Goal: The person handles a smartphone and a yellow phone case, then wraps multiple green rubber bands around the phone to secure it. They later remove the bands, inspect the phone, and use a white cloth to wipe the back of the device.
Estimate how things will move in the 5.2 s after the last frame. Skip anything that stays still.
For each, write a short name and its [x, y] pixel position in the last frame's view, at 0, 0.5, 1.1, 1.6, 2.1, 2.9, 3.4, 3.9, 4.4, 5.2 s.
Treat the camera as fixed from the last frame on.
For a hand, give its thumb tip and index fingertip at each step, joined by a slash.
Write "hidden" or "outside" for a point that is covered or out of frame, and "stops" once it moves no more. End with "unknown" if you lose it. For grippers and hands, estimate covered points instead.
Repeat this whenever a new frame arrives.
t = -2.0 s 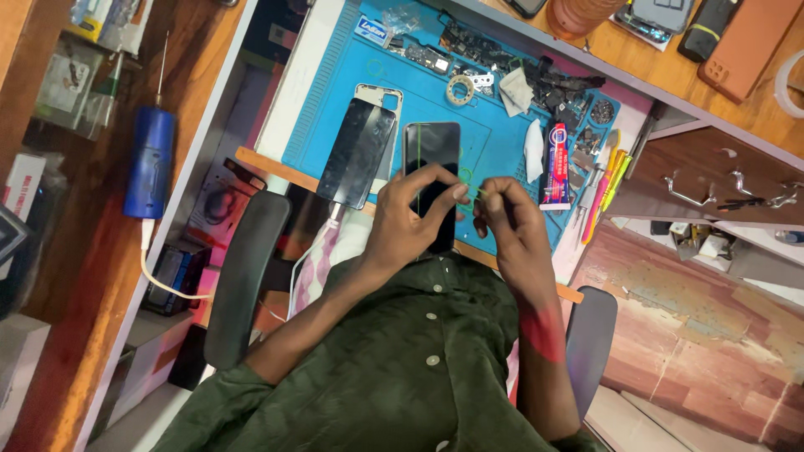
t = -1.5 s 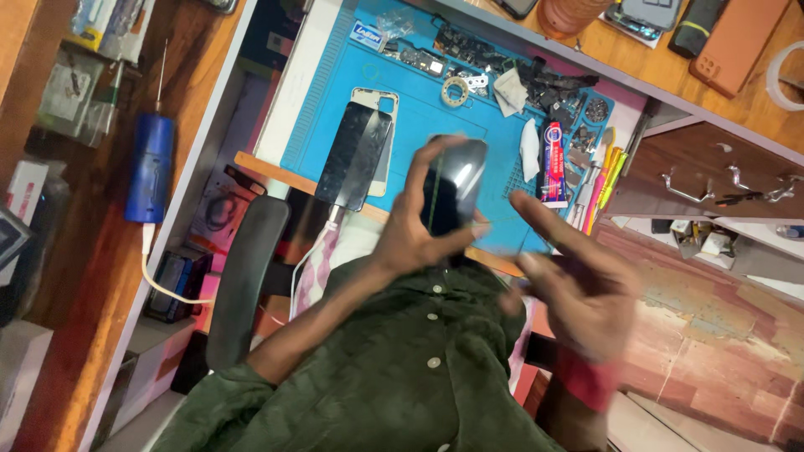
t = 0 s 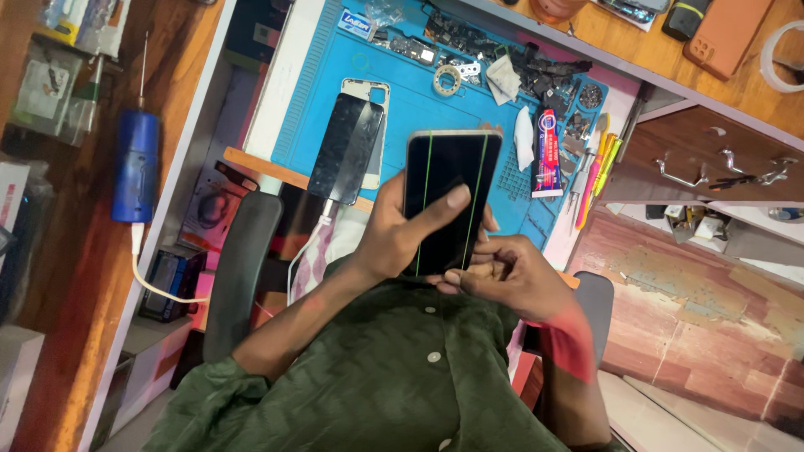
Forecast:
black-screen smartphone with yellow back: [446, 203] [433, 188] [386, 171] [401, 189] [425, 178] [435, 217] [441, 244] [426, 243] [463, 239] [409, 239]
green rubber band: [477, 201] [456, 188] [410, 165] [418, 188] [444, 157] [449, 221] [446, 236] [443, 252] [434, 252] [422, 252]
green rubber band: hidden hidden hidden [461, 193] [464, 196] [568, 199] [469, 261] [481, 210] [489, 238] [437, 211]
left hand: [459, 194]/[475, 192] [446, 157]/[466, 141] [367, 139]/[394, 137] [421, 172]/[406, 120] [459, 193]/[449, 188] [445, 216]/[425, 135] [422, 252]/[483, 197] [433, 221]/[456, 182] [457, 261]/[478, 210] [425, 239]/[428, 192]
right hand: [459, 278]/[447, 272] [484, 264]/[455, 216] [463, 203]/[469, 191] [459, 194]/[465, 190] [475, 202]/[463, 207] [525, 237]/[559, 134] [460, 298]/[440, 225] [619, 287]/[615, 270] [474, 258]/[490, 179] [547, 162]/[539, 156]

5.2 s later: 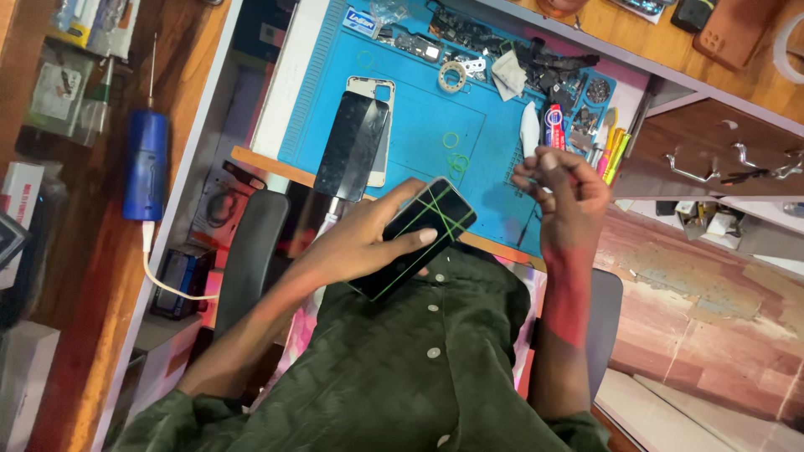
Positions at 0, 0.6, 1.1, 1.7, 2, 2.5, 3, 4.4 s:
black-screen smartphone with yellow back: [412, 239] [414, 232] [411, 227] [412, 177] [408, 163] [404, 167] [403, 167] [396, 170]
green rubber band: [425, 251] [429, 240] [427, 233] [428, 177] [425, 163] [424, 165] stops
green rubber band: [440, 210] [434, 197] [428, 191] [403, 128] [396, 110] [390, 116] [388, 118] [377, 125]
small SIM card tray: hidden hidden hidden [584, 127] [488, 214] [478, 221] [476, 221] [462, 213]
left hand: [428, 238]/[431, 192] [432, 219]/[432, 186] [428, 206]/[427, 180] [428, 169]/[413, 127] [430, 160]/[405, 109] [434, 164]/[399, 110] [437, 167]/[394, 102] [428, 167]/[380, 120]
right hand: [549, 160]/[542, 154] outside outside [607, 135]/[597, 144] [502, 216]/[491, 225] [489, 223]/[480, 231] [479, 227]/[474, 232] [466, 226]/[463, 194]

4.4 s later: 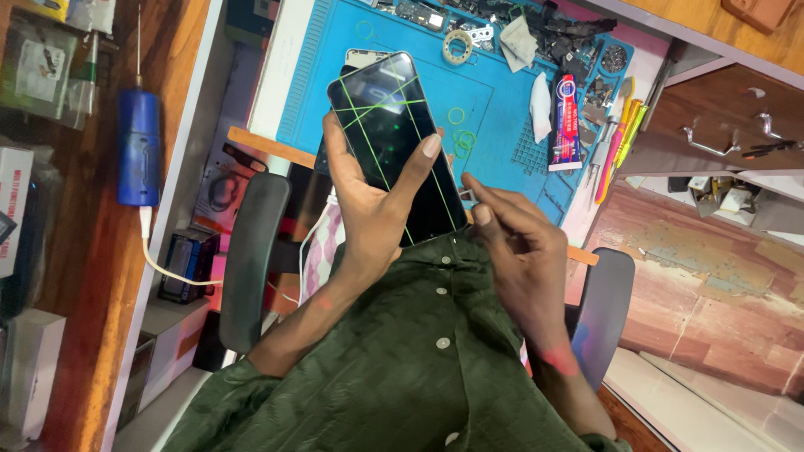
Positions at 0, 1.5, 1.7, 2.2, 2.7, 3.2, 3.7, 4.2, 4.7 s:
black-screen smartphone with yellow back: [398, 151] [388, 175] [401, 151] [420, 165] [432, 258] [442, 220] [470, 170] [457, 228] [391, 174]
green rubber band: [377, 103] [382, 129] [398, 116] [424, 124] hidden hidden hidden hidden hidden
green rubber band: hidden [450, 139] [439, 160] [536, 209] [460, 247] [466, 233] [602, 214] [458, 231] [396, 155]
left hand: [432, 147]/[380, 98] [425, 170]/[407, 127] [433, 161]/[424, 162] [440, 178]/[436, 145] [436, 286]/[476, 184] [431, 225]/[432, 192] [449, 181]/[447, 150] [444, 243]/[465, 200] [389, 174]/[382, 147]
right hand: [472, 210]/[468, 176] [456, 136]/[449, 144] [456, 160]/[445, 171] [531, 227]/[528, 150] [467, 261]/[450, 226] [508, 293]/[479, 272] [543, 226]/[643, 133] [483, 257]/[468, 208] [473, 144]/[473, 125]

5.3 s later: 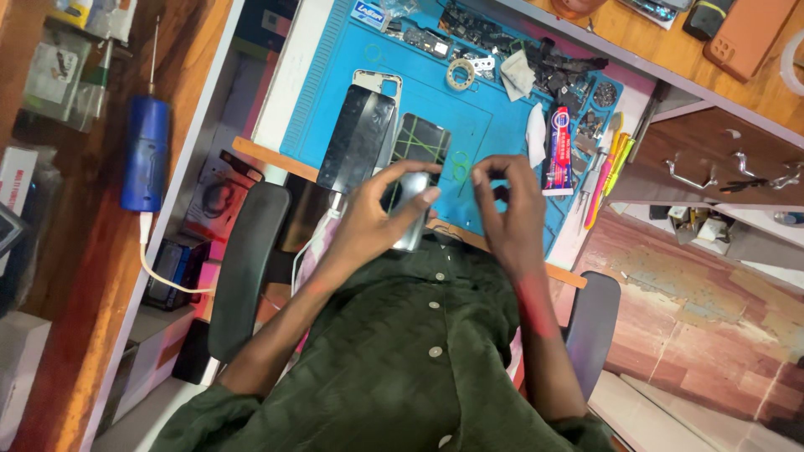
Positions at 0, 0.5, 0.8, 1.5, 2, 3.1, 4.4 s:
black-screen smartphone with yellow back: [413, 180] [394, 163] [436, 175] [476, 213] [442, 227] [425, 230] [396, 188]
green rubber band: [477, 183] [518, 202] [552, 219] [506, 213] [476, 209] [450, 232] [404, 135]
left hand: [432, 197]/[434, 180] [413, 189]/[408, 192] [437, 185]/[444, 173] [480, 224]/[563, 201] [454, 240]/[468, 183] [426, 246]/[444, 201] [396, 201]/[396, 132]
right hand: [475, 175]/[480, 171] [597, 234]/[575, 257] [512, 249]/[536, 164] [504, 234]/[500, 214] [568, 317]/[534, 318] [458, 248]/[443, 212] [503, 182]/[510, 167]

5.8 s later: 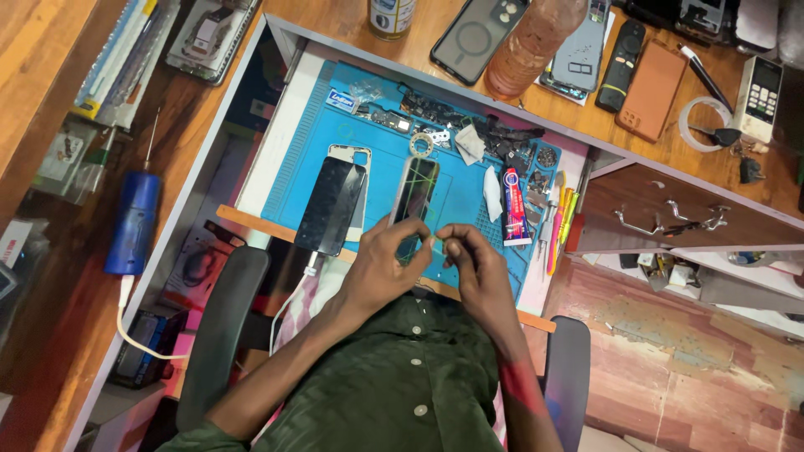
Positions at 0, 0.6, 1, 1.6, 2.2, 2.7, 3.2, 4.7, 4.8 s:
black-screen smartphone with yellow back: [413, 208] [405, 202] [451, 262] [466, 293] [451, 237] [466, 295] [461, 291] [474, 297] [474, 297]
green rubber band: [436, 242] [576, 335] [572, 253] [465, 298] [600, 307] [487, 273] [489, 282] hidden hidden
left hand: [432, 248]/[426, 240] [406, 250]/[397, 241] [441, 287]/[466, 230] [437, 312]/[442, 282] [429, 240]/[446, 216] [400, 305]/[424, 290] [415, 295]/[425, 268] [433, 297]/[460, 285] [427, 297]/[464, 287]
right hand: [451, 243]/[442, 232] [609, 356]/[589, 368] [524, 322]/[553, 222] [491, 333]/[474, 294] [546, 274]/[686, 210] [448, 312]/[444, 231] [487, 295]/[478, 269] [468, 344]/[489, 290] [465, 341]/[490, 291]

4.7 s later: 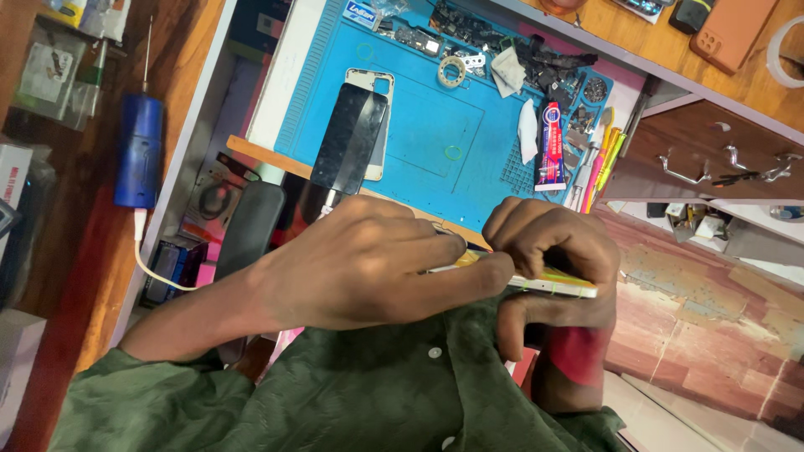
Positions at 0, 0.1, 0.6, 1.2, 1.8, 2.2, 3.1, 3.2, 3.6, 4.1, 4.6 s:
black-screen smartphone with yellow back: [515, 276] [514, 275] [508, 265] [457, 206] [465, 210] [358, 134] [436, 171] [436, 165] [444, 179] [495, 224] [498, 262]
green rubber band: hidden hidden hidden [471, 202] [471, 201] [356, 125] hidden hidden hidden hidden hidden
green rubber band: [452, 152] [452, 152] [452, 152] [452, 152] [452, 152] [452, 152] [462, 182] [471, 180] [526, 243] [576, 215] [559, 243]
left hand: [467, 274]/[503, 263] [459, 273]/[507, 266] [449, 265]/[483, 260] [463, 202]/[471, 152] [457, 261]/[459, 168] [368, 180]/[341, 103] [458, 191]/[454, 182] [455, 185]/[448, 181] [459, 210]/[448, 144] [486, 251]/[501, 191] [472, 279]/[518, 240]
right hand: [503, 328]/[530, 267] [500, 323]/[530, 268] [504, 311]/[528, 256] [488, 255]/[553, 132] [507, 228]/[560, 123] [514, 143]/[531, 111] [475, 187]/[471, 194] [480, 198]/[473, 207] [553, 246]/[515, 224] [503, 278]/[535, 149] [476, 299]/[479, 198]

